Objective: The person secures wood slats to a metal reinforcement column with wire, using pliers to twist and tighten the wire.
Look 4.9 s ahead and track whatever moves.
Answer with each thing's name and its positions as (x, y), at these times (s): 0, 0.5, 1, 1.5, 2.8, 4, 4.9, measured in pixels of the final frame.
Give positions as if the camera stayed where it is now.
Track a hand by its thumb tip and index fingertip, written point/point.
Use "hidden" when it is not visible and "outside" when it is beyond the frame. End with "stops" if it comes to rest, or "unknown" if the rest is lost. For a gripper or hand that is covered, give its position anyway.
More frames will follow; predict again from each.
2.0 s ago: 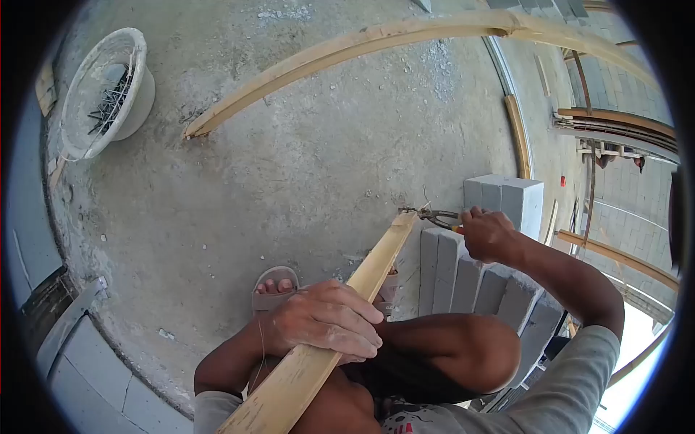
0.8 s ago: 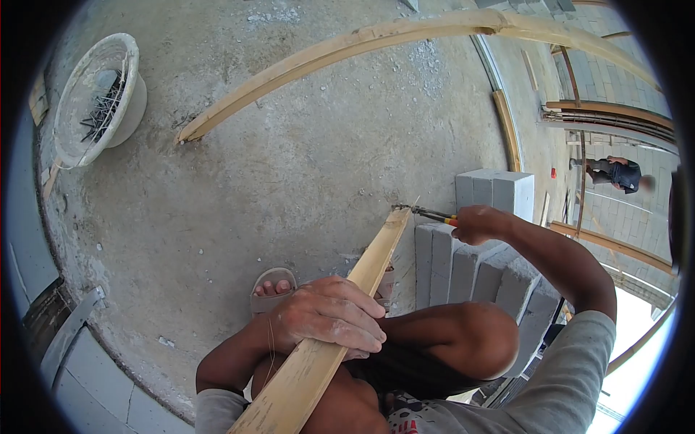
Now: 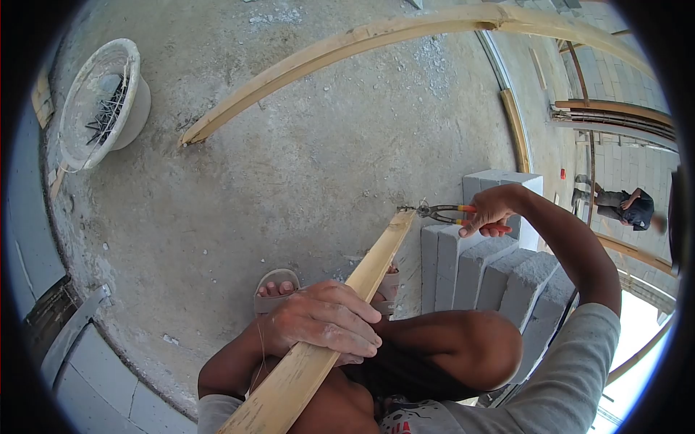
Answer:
pliers with red and yellow handles: (456, 215) (456, 205) (432, 209) (450, 204) (455, 206) (434, 210) (454, 209)
right hand: (461, 237)/(479, 233) (470, 207)/(467, 192) (467, 229)/(462, 218) (466, 202)/(472, 189) (478, 213)/(474, 207) (478, 222)/(473, 211) (478, 220)/(471, 195)

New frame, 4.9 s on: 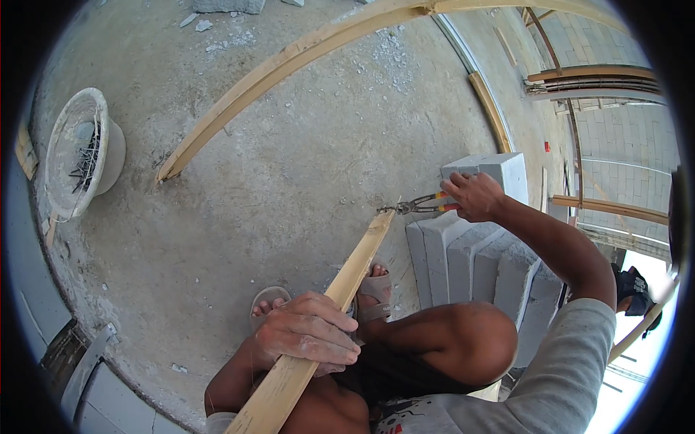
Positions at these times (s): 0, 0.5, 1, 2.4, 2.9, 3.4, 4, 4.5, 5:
pliers with red and yellow handles: (432, 203) (432, 199) (433, 200) (432, 197) (425, 170) (423, 172) stops
long bamboo slat with split end: (289, 374) (290, 375) (289, 376) (288, 378) (284, 378) (238, 396) outside outside outside
left hand: (347, 367)/(352, 358) (348, 367)/(354, 358) (346, 368)/(350, 358) (348, 365)/(351, 357) (348, 364)/(351, 355) (239, 389)/(210, 366) outside outside outside
right hand: (458, 210)/(448, 186) (450, 200)/(453, 194) (455, 209)/(450, 181) (454, 207)/(453, 191) (448, 196)/(461, 190) (381, 165)/(386, 155) (329, 346)/(334, 337) (345, 346)/(351, 336) (350, 345)/(356, 335)

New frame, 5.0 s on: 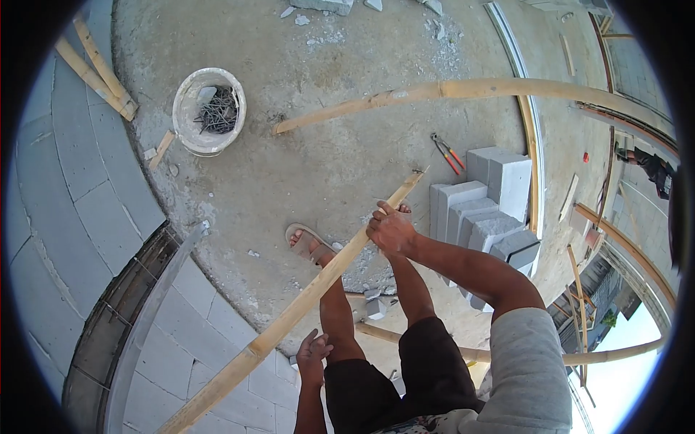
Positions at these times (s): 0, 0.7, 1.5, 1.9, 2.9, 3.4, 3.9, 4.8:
long bamboo slat with split end: (299, 307) (236, 310) (176, 432) outside outside outside outside (288, 293)
left hand: (320, 341)/(316, 332) outside/(138, 396) outside outside unknown

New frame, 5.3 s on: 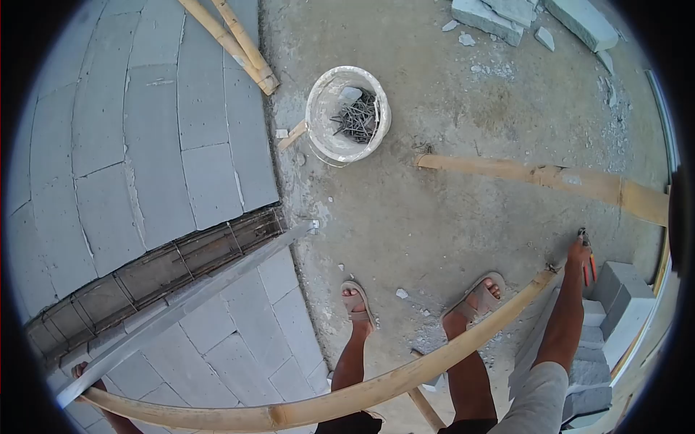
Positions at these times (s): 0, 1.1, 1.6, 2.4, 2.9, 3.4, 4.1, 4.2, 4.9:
long bamboo slat with split end: (353, 399) (318, 307) (294, 270) (253, 256) (256, 248) (263, 253) (280, 275) (282, 283) (327, 236)
short bent piece of tie wire: (581, 234) (468, 376) (387, 418) hidden (64, 375) (61, 368) (138, 423) outside hidden
left hand: (332, 331)/(320, 318) (189, 357)/(209, 325) (83, 323)/(95, 294) (77, 390)/(69, 350) (76, 393)/(57, 344) (73, 387)/(62, 350) (86, 375)/(81, 331) (89, 369)/(93, 329) (212, 406)/(215, 387)
right hand: (579, 231)/(578, 235) (473, 377)/(476, 368) (400, 423)/(398, 414) (77, 405)/(76, 398) (63, 375)/(63, 367) (60, 370)/(59, 364) (136, 423)/(138, 416) outside outside

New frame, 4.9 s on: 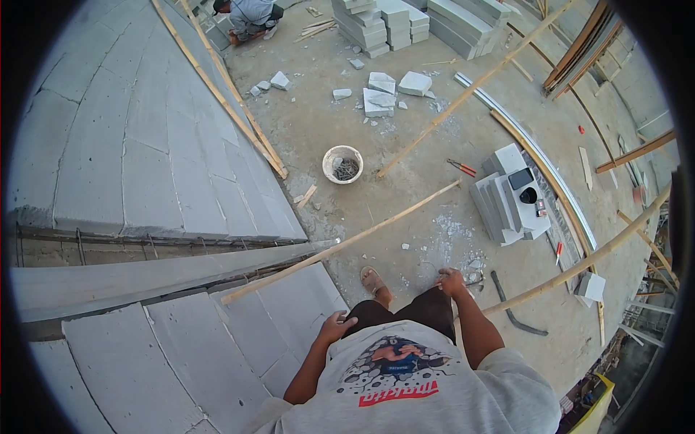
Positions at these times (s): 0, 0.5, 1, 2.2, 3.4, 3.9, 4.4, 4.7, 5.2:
long thin tie wire: hidden hidden (496, 276) (449, 281) (498, 381) (504, 370) (511, 357) (570, 357) (562, 332)
left hand: (354, 319)/(344, 313) (407, 347)/(403, 351) (413, 317)/(412, 322) (437, 286)/(443, 291) (482, 282)/(488, 286) unknown
right hand: (438, 278)/(436, 273) (481, 290)/(484, 290) (494, 275)/(495, 275) (438, 277)/(435, 265) outside unknown

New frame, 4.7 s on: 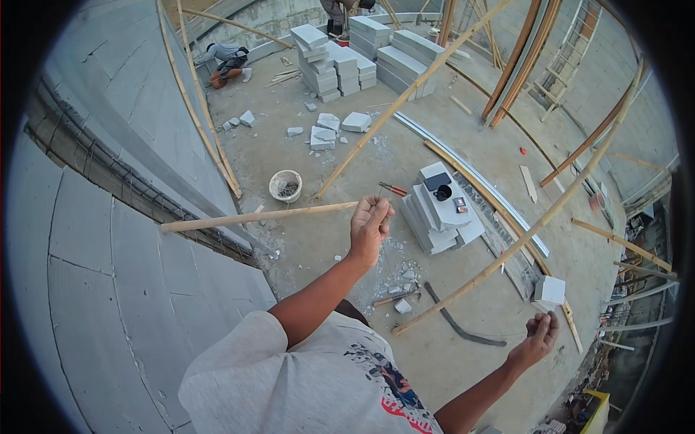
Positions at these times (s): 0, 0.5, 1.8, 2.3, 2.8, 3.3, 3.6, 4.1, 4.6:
long thin tie wire: (462, 271) (399, 204) (389, 245) (394, 272) (384, 276) (376, 262) (362, 259) (369, 247) (362, 263)
left hand: (382, 201)/(383, 204) (386, 208)/(391, 205) (321, 161)/(330, 158) (331, 173)/(337, 172) (321, 184)/(331, 181) (327, 166)/(332, 166) (310, 165)/(314, 167) (300, 174)/(302, 175) (334, 181)/(338, 185)
right hand: (548, 318)/(548, 312) (411, 212)/(409, 205) (421, 325)/(412, 322) (412, 352)/(407, 361) (419, 351)/(415, 348) (407, 342)/(403, 336) (408, 335)/(406, 330) (431, 307)/(429, 306) (426, 204)/(419, 206)

